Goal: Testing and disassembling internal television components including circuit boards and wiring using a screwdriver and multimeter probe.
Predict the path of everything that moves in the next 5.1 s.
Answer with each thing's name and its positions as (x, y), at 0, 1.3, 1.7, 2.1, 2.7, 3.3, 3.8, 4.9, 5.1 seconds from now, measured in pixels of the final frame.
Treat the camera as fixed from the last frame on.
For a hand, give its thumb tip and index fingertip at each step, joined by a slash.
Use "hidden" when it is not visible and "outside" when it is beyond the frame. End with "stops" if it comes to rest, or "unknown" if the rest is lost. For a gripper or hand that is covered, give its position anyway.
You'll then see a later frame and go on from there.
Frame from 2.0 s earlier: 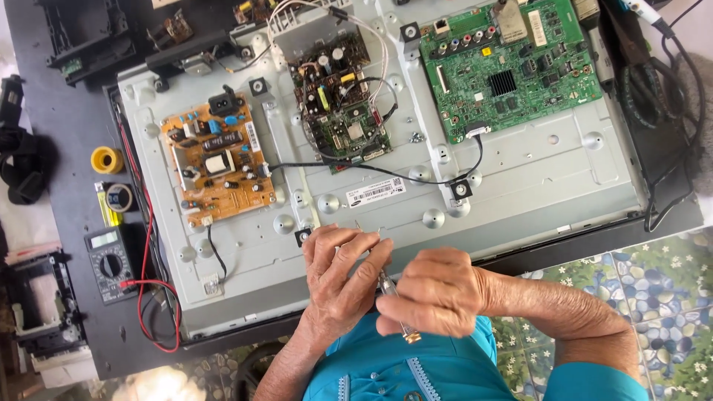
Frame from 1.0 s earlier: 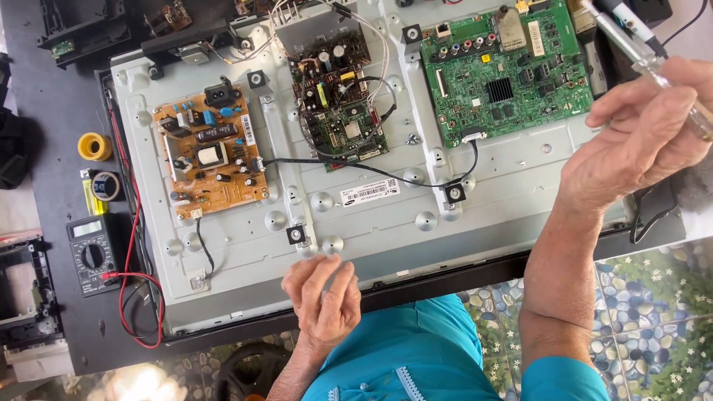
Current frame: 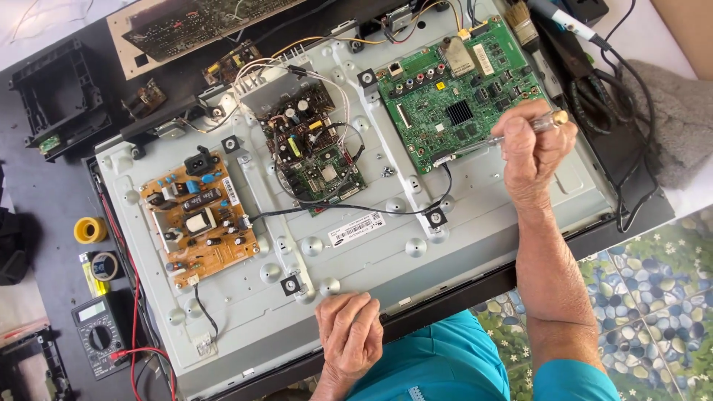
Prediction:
clear-handled tester screwdriver: (516, 134) (514, 136) (515, 138) (577, 121) (631, 68) (546, 40) (545, 32) (566, 73) (536, 198)
left hand: (375, 310)/(376, 301) (396, 208)/(406, 211) (395, 206)/(406, 211) (398, 210)/(412, 206) (404, 209)/(415, 206) (398, 217)/(416, 207) (398, 220)/(416, 209) (410, 215)/(413, 210) (440, 247)/(441, 235)
right hand: (519, 118)/(495, 133) (517, 121)/(506, 128) (524, 118)/(508, 129) (604, 116)/(582, 115) (619, 50)/(599, 42) (523, 54)/(527, 58) (521, 55)/(543, 50) (535, 74)/(559, 80) (520, 221)/(513, 199)

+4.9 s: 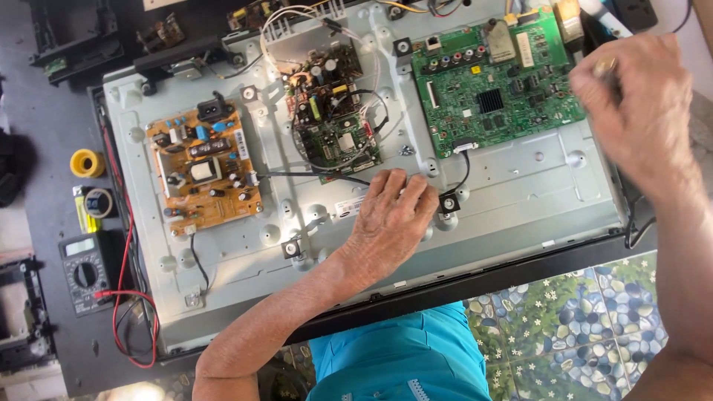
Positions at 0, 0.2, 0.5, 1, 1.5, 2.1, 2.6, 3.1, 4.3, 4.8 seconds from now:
clear-handled tester screwdriver: (606, 74) (559, 193) (447, 232) (344, 237) (314, 246) (303, 236) (292, 249) (268, 260) stops
white and black soldering iron: (603, 17) (603, 17) (603, 17) (603, 17) (603, 17) (625, 6) outside outside hidden hidden
left hand: (421, 196)/(426, 192) (452, 229)/(454, 219) (457, 258)/(485, 260) (345, 238)/(369, 247) (319, 247)/(336, 252) (311, 238)/(325, 241) (292, 245)/(304, 249) (268, 258)/(280, 262) (269, 256)/(278, 258) (265, 257)/(275, 260)
right hand: (575, 70)/(597, 81) (536, 216)/(536, 191) (449, 295)/(449, 290) (712, 127)/(676, 133) (580, 62)/(586, 60) (648, 18)/(635, 14) (581, 10)/outside (518, 23)/(519, 18) (542, 5)/(542, 11) unknown

